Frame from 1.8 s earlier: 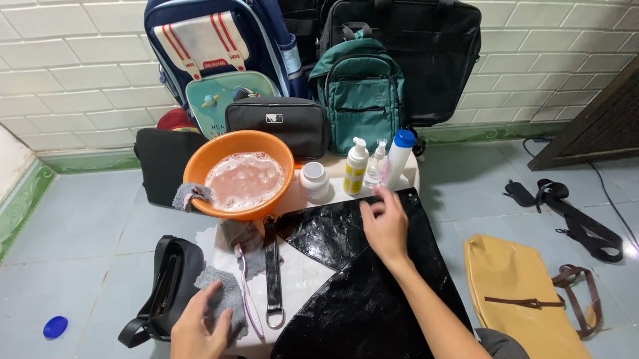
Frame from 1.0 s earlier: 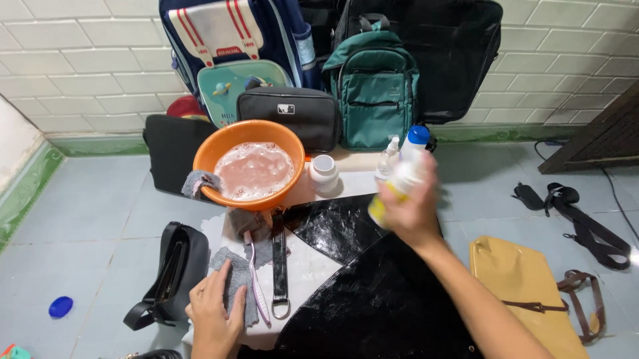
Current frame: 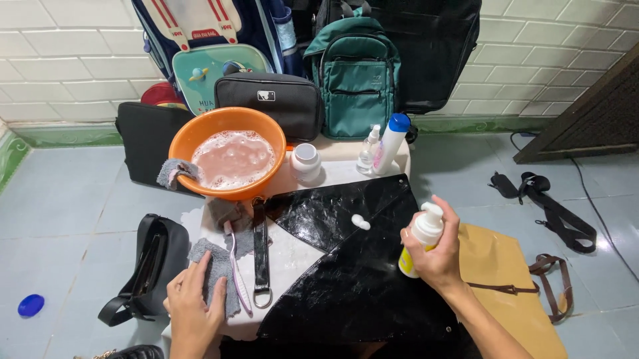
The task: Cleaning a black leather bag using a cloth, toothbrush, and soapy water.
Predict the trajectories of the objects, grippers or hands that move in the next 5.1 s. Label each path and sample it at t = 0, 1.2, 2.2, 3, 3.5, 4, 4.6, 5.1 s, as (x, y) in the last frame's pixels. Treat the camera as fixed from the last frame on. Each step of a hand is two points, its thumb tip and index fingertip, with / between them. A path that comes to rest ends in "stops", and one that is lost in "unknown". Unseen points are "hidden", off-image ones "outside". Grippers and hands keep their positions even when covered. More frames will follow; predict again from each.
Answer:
white foam pump bottle with yellow label: (420, 241) (349, 155) stops
pink and white toothbrush: (237, 267) (237, 251) hidden (407, 286) (401, 318) (393, 249) (310, 234) (293, 236)
left hand: (225, 285)/(210, 257) (244, 263)/(227, 263) unknown
right hand: (408, 231)/(435, 200) (323, 277)/(320, 253) (438, 291)/(437, 288) (424, 324)/(416, 299) (434, 342)/(424, 319) (408, 266)/(402, 252) (324, 249)/(319, 230) (309, 249)/(307, 229)

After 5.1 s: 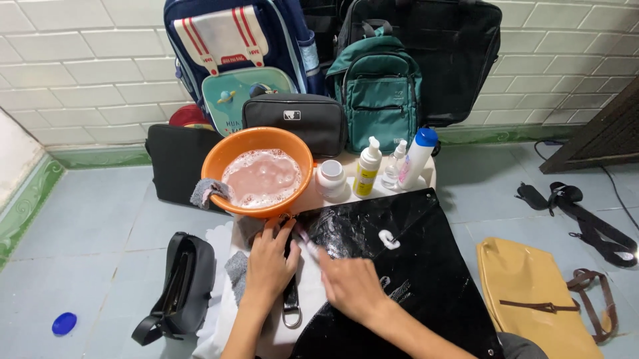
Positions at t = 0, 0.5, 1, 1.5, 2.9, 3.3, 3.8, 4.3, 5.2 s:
pink and white toothbrush: (315, 251) (328, 253) (327, 244) (342, 244) (334, 251) (343, 267) (338, 267) (368, 247) (359, 237)
left hand: (293, 244)/(289, 223) (294, 243)/(291, 226) (294, 244)/(290, 227) (294, 244)/(291, 222) (295, 245)/(294, 230) stops
right hand: (330, 265)/(327, 244) (350, 263)/(348, 246) (345, 256)/(342, 236) (359, 259)/(356, 237) (345, 273)/(343, 247) (356, 288)/(355, 259) (355, 290)/(352, 260) (377, 272)/(372, 248) (378, 253)/(377, 247)

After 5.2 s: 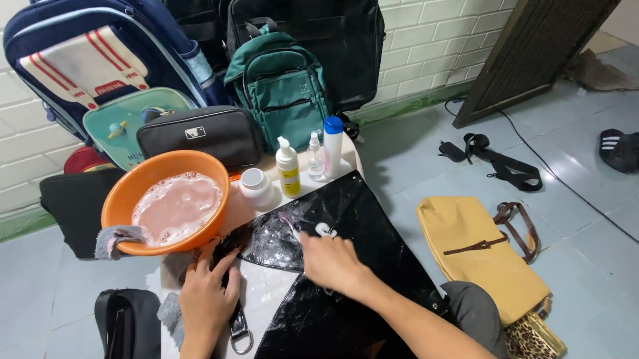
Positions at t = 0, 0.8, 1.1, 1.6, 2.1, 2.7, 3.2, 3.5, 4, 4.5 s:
pink and white toothbrush: (298, 235) (320, 252) (341, 219) (331, 222) (340, 220) (365, 198) (371, 197) (376, 195) (373, 204) (368, 201)
right hand: (319, 245)/(318, 239) (348, 254)/(336, 251) (358, 237)/(349, 228) (351, 227)/(349, 228) (362, 227)/(351, 222) (373, 213)/(371, 210) (382, 214)/(375, 200) (388, 220)/(378, 203) (389, 226)/(378, 205) (388, 222)/(379, 199)

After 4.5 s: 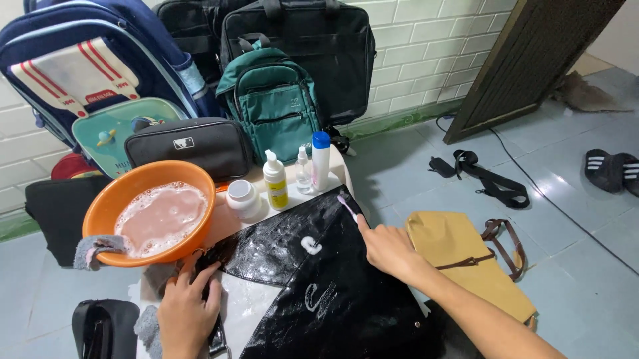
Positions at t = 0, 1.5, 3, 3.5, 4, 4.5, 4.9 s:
pink and white toothbrush: (355, 217) (326, 258) (369, 269) (335, 254) (377, 248) (345, 241) (358, 229)
right hand: (375, 239)/(367, 216) (343, 272)/(329, 255) (389, 302)/(373, 269) (353, 270)/(343, 246) (393, 277)/(378, 251) (361, 258)/(351, 239) (369, 250)/(359, 228)

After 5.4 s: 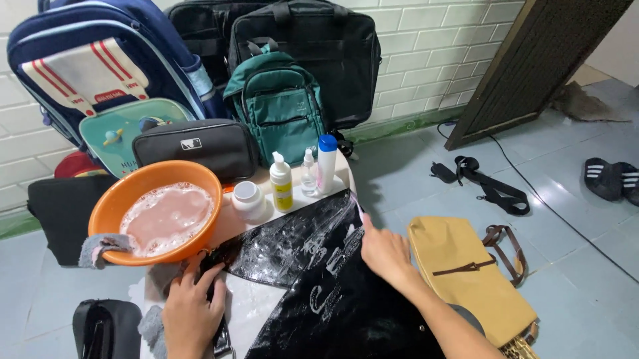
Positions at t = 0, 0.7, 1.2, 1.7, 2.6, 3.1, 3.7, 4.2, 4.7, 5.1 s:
pink and white toothbrush: (361, 214) (332, 231) (310, 238) (340, 237) (356, 218) (326, 262) (334, 272) (304, 280) (302, 261) (299, 253)
right hand: (370, 239)/(369, 218) (354, 235)/(345, 232) (331, 246)/(321, 235) (356, 256)/(340, 239) (374, 230)/(362, 215) (351, 265)/(331, 252) (357, 282)/(341, 263) (330, 289)/(314, 272) (321, 281)/(304, 260) (315, 266)/(303, 252)

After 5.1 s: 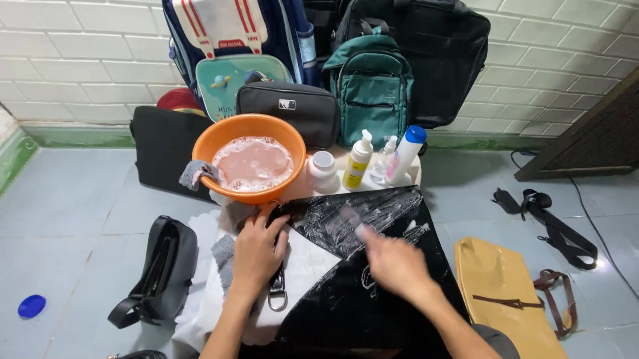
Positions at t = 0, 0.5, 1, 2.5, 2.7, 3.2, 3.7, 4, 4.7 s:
pink and white toothbrush: (361, 231) (352, 226) (345, 220) (336, 246) (311, 239) (350, 229) (353, 242) (354, 249) (356, 264)
right hand: (375, 248)/(364, 233) (368, 237)/(360, 224) (352, 241)/(349, 222) (351, 263)/(343, 250) (331, 261)/(319, 242) (359, 247)/(348, 232) (371, 260)/(356, 244) (368, 266)/(356, 250) (375, 284)/(363, 266)

